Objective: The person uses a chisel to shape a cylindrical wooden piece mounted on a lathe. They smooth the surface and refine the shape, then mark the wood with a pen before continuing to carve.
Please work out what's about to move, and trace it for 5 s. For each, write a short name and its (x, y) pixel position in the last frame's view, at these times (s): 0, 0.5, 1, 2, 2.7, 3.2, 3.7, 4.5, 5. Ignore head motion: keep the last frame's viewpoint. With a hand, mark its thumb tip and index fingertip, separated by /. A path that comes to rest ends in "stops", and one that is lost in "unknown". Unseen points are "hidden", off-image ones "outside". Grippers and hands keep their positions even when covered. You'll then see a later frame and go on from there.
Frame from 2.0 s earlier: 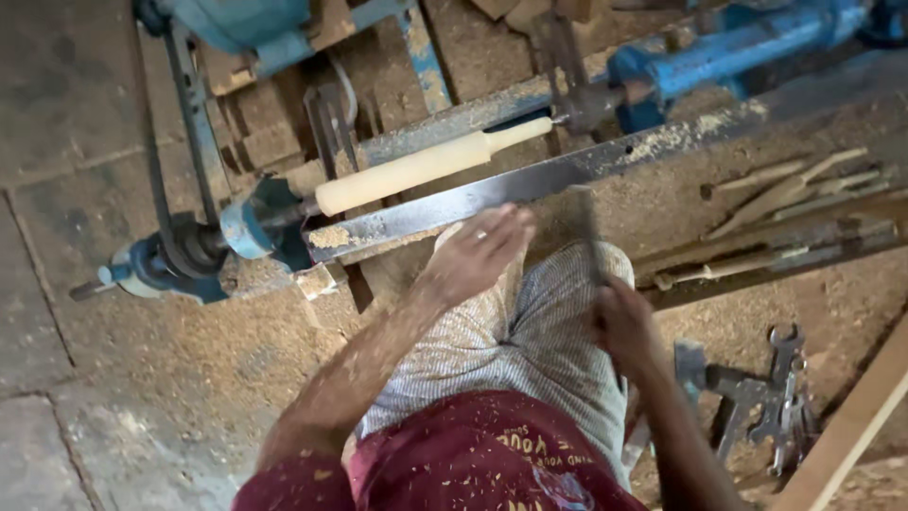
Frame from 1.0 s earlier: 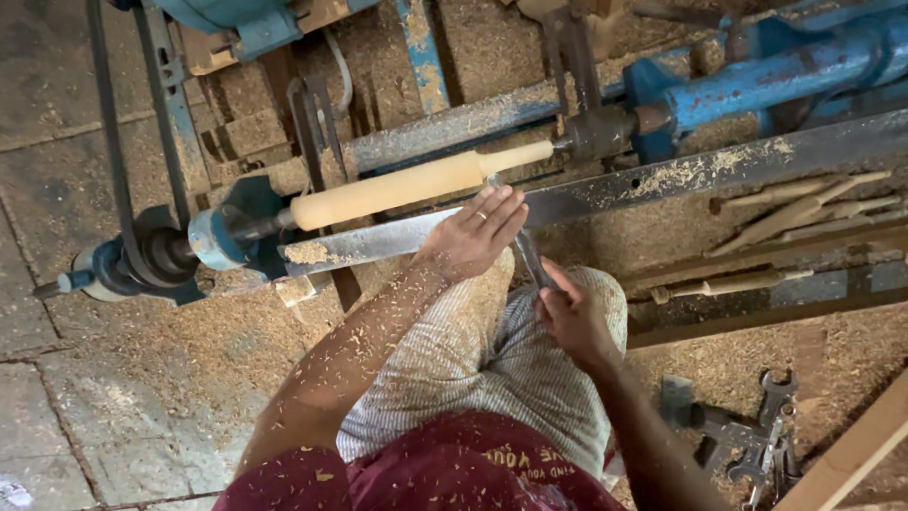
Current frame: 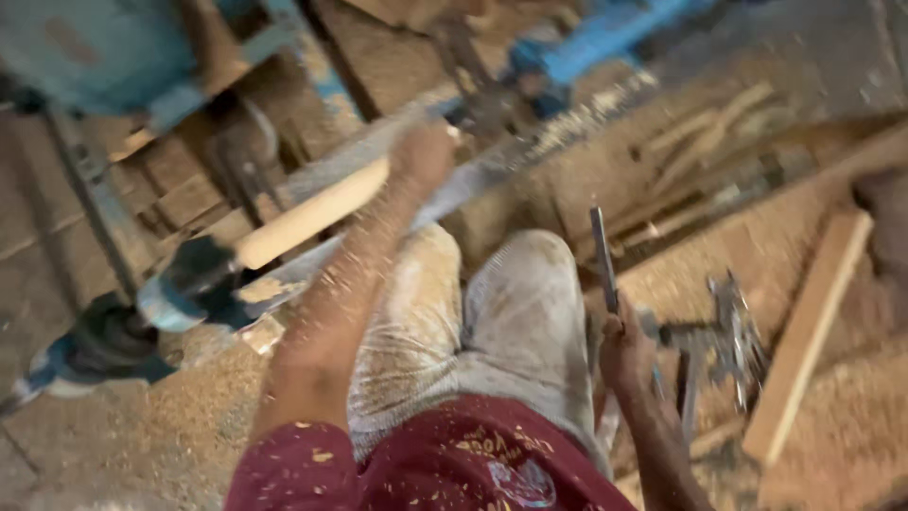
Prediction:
narrow steel gouge chisel: (606, 270) (623, 363) stops
green tape measure: (641, 406) (641, 406) (645, 390) (356, 176) (359, 165) (361, 174) (448, 281) (573, 432) (530, 389)
left hand: (456, 145)/(446, 137) (419, 101)/(420, 80) (488, 240)/(490, 222) (277, 219)/(260, 203) (265, 206)/(263, 198) (276, 208)/(274, 201) (497, 255)/(480, 200) (387, 370)/(362, 331) (432, 371)/(422, 335)
right hand: (604, 319)/(613, 293) (619, 397)/(614, 398) (629, 412)/(638, 384) (439, 123)/(436, 116) (437, 112)/(436, 105) (432, 117)/(423, 111) (463, 242)/(453, 214) (629, 382)/(633, 380) (561, 430)/(570, 403)

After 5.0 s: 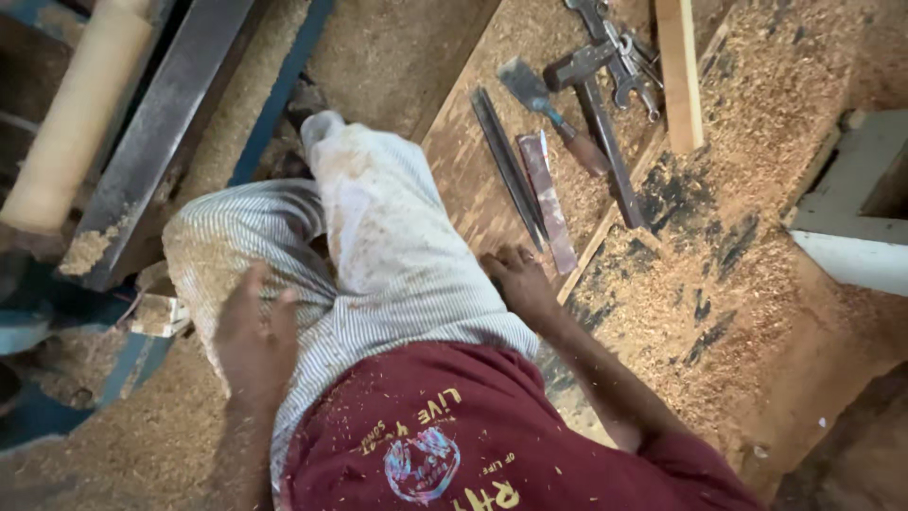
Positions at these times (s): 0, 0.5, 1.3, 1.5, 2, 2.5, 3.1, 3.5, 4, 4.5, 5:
green tape measure: (450, 264) (390, 252) (298, 263) (275, 266) (214, 273) (187, 174) (187, 149) (185, 149) stops
white pen: hidden (512, 130) (360, 135) (282, 193) (157, 176) (143, 29) (144, 8) outside outside (238, 91) (206, 202)
left hand: (294, 288)/(264, 261) (385, 269)/(369, 227) (187, 303)/(148, 267) (193, 332)/(135, 330) (141, 316)/(126, 310) (93, 300)/(82, 297) (91, 277)/(94, 280) (79, 290)/(81, 290) stops
right hand: (492, 278)/(484, 250) (494, 168)/(506, 150) (345, 159)/(362, 164) (277, 226)/(283, 224) (172, 223)/(179, 212) (157, 59)/(145, 50) (159, 65)/(146, 41) (173, 51)/(159, 26) (169, 50)/(157, 31) (216, 77)/(204, 36) (192, 182)/(172, 176)

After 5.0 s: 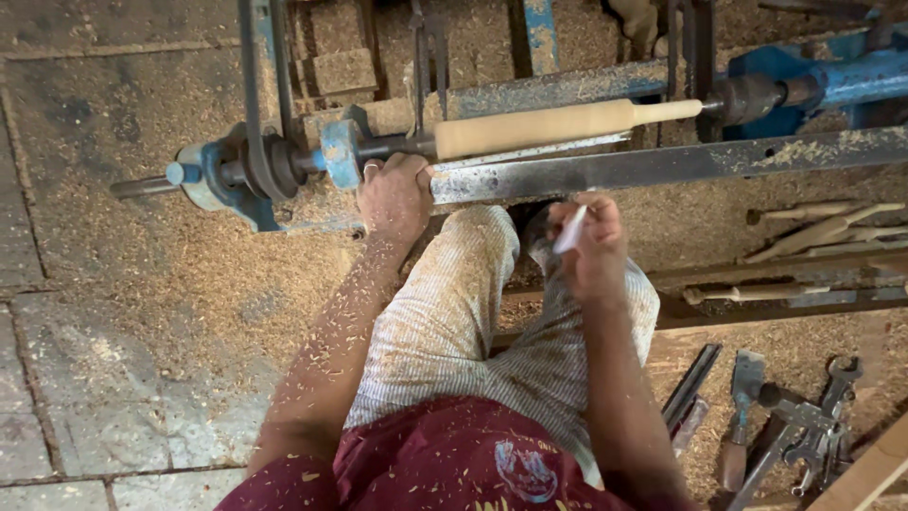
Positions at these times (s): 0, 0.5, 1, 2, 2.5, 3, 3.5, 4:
green tape measure: (525, 152) (522, 152) (522, 152) (518, 151) (520, 153) (521, 152) (518, 167) (472, 175)
white pen: (570, 230) (543, 223) (529, 215) (521, 210) (524, 210) (525, 210) (667, 185) (541, 178)
right hand: (580, 214)/(579, 201) (529, 209)/(531, 191) (515, 208)/(524, 186) (507, 207)/(515, 178) (511, 204)/(518, 178) (511, 201)/(517, 176) (632, 176)/(644, 164) (529, 165)/(533, 157)

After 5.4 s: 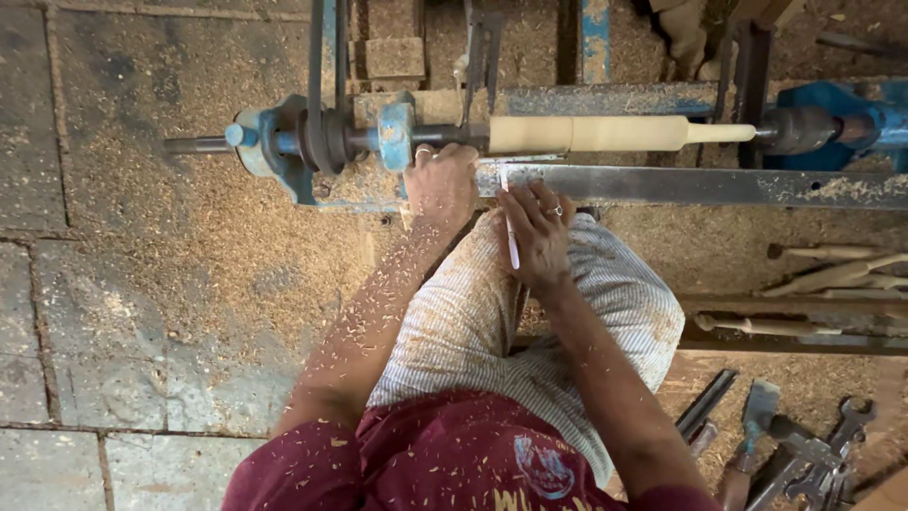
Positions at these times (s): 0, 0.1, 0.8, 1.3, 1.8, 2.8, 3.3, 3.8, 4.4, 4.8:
green tape measure: (518, 159) (518, 159) (521, 159) (516, 171) (590, 286) (617, 457) stops
white pen: (509, 221) (509, 221) (506, 216) (557, 234) (628, 311) (634, 404) stops
dark flat steel chisel: (711, 407) (711, 407) (711, 407) (711, 407) (711, 407) (687, 397) (608, 348) (503, 257) (506, 248) (479, 257)
left hand: (471, 170)/(470, 164) (471, 171)/(470, 164) (474, 171)/(473, 161) (469, 180)/(469, 170) (600, 312)/(604, 241) (417, 259)/(403, 218) (583, 335)/(599, 322) (490, 229)/(521, 207) (494, 218)/(512, 192) (502, 211)/(508, 197)
right hand: (500, 216)/(503, 192) (500, 215)/(501, 191) (499, 212)/(500, 190) (546, 237)/(549, 213) (577, 283)/(582, 258) (648, 424)/(650, 426) (610, 379)/(631, 360) (508, 301)/(501, 302) (513, 296)/(521, 264) (479, 297)/(497, 267)

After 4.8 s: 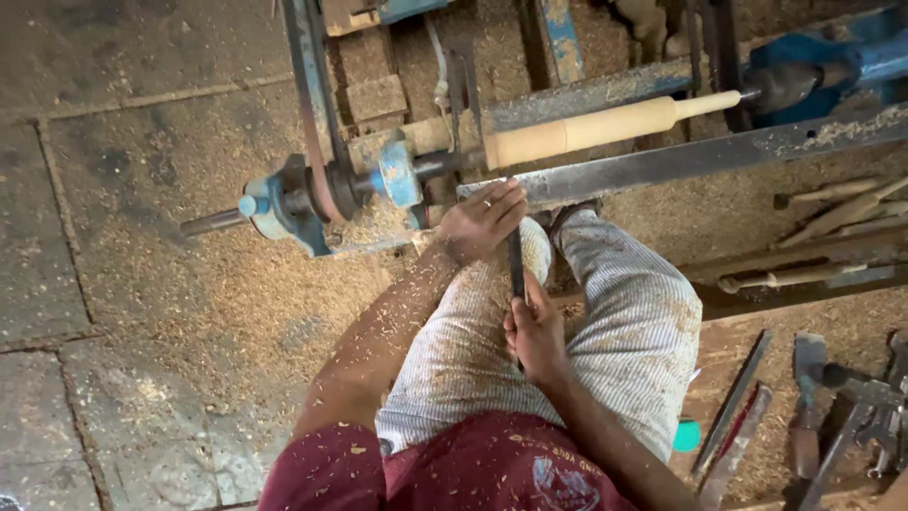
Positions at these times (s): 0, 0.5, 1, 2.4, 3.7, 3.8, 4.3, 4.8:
dark flat steel chisel: (516, 265) (540, 258) (540, 259) (547, 253) (519, 261) (519, 257) (542, 245) (526, 251)
left hand: (521, 213)/(524, 199) (509, 223)/(522, 197) (519, 209)/(522, 196) (511, 209)/(524, 189) (509, 207)/(529, 187) (507, 211)/(529, 188) (497, 206)/(519, 191) (517, 197)/(539, 180)
right hand: (519, 301)/(527, 268) (546, 292)/(546, 257) (555, 290)/(551, 259) (551, 288)/(550, 254) (508, 285)/(520, 255) (510, 288)/(520, 256) (543, 285)/(542, 244) (517, 282)/(529, 251)

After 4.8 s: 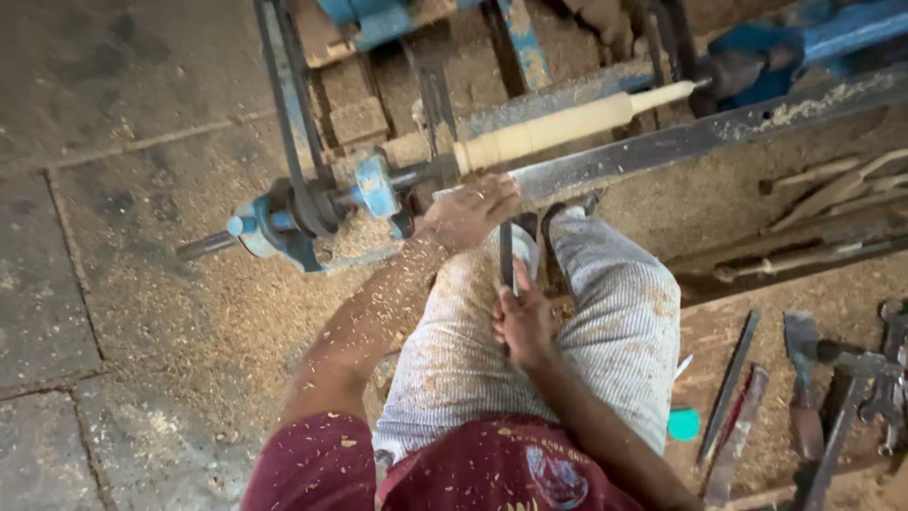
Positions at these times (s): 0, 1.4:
dark flat steel chisel: (506, 258) (531, 246)
left hand: (502, 213)/(520, 196) (522, 246)/(533, 230)
right hand: (508, 292)/(517, 263) (535, 291)/(526, 292)

